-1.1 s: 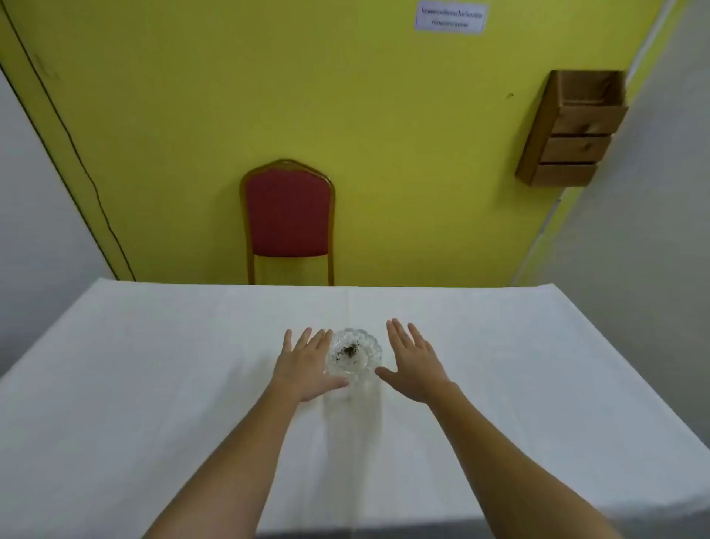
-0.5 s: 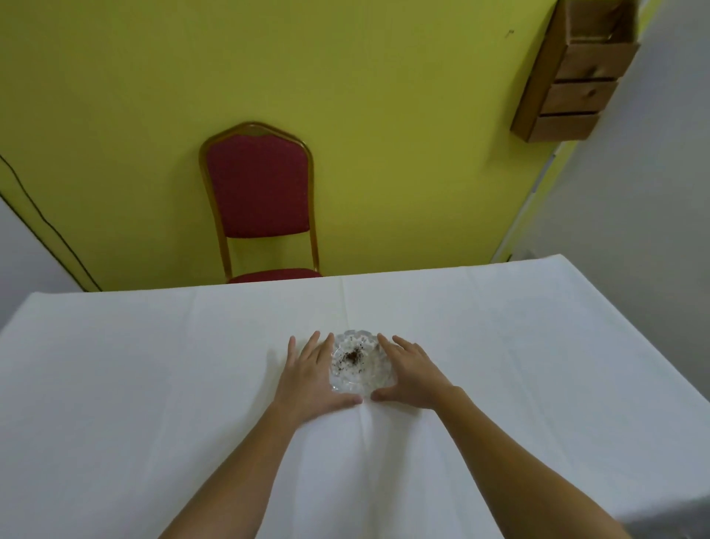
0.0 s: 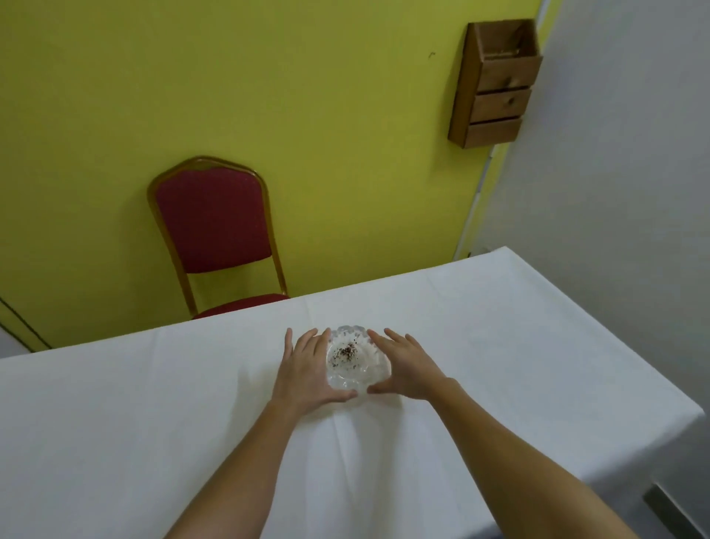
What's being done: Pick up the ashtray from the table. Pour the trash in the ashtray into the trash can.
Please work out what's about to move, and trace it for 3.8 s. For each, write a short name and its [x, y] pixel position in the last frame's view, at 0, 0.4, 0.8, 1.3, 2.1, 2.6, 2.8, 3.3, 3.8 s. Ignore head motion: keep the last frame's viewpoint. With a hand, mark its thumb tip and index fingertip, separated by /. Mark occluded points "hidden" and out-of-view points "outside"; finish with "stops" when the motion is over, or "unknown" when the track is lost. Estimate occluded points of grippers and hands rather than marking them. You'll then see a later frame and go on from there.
clear cut-glass ashtray: [355, 359] [507, 335] outside outside outside outside outside outside outside
left hand: [360, 392]/[327, 329] [509, 375]/[479, 299] outside outside outside outside outside outside outside
right hand: [365, 389]/[370, 326] [514, 371]/[534, 305] outside outside outside outside outside outside outside

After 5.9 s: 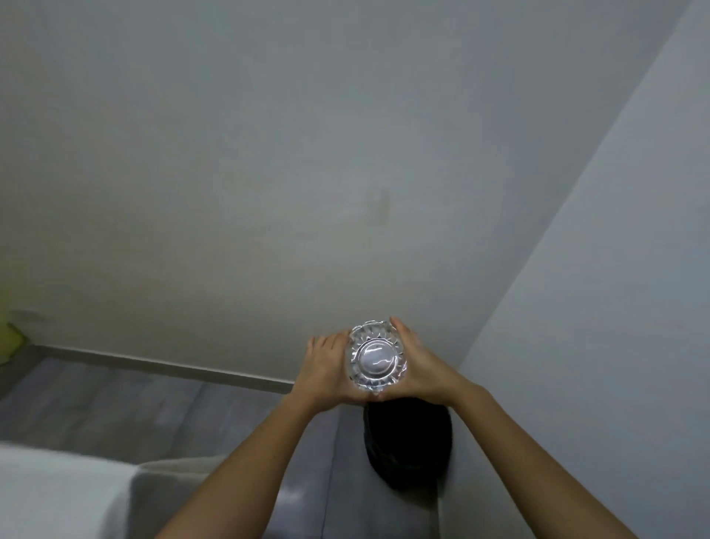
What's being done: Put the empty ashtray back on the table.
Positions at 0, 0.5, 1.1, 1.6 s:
clear cut-glass ashtray: [376, 356] [166, 409] hidden hidden
left hand: [380, 396]/[351, 331] [188, 465]/[106, 370] unknown
right hand: [373, 396]/[393, 318] [186, 475]/[166, 335] unknown

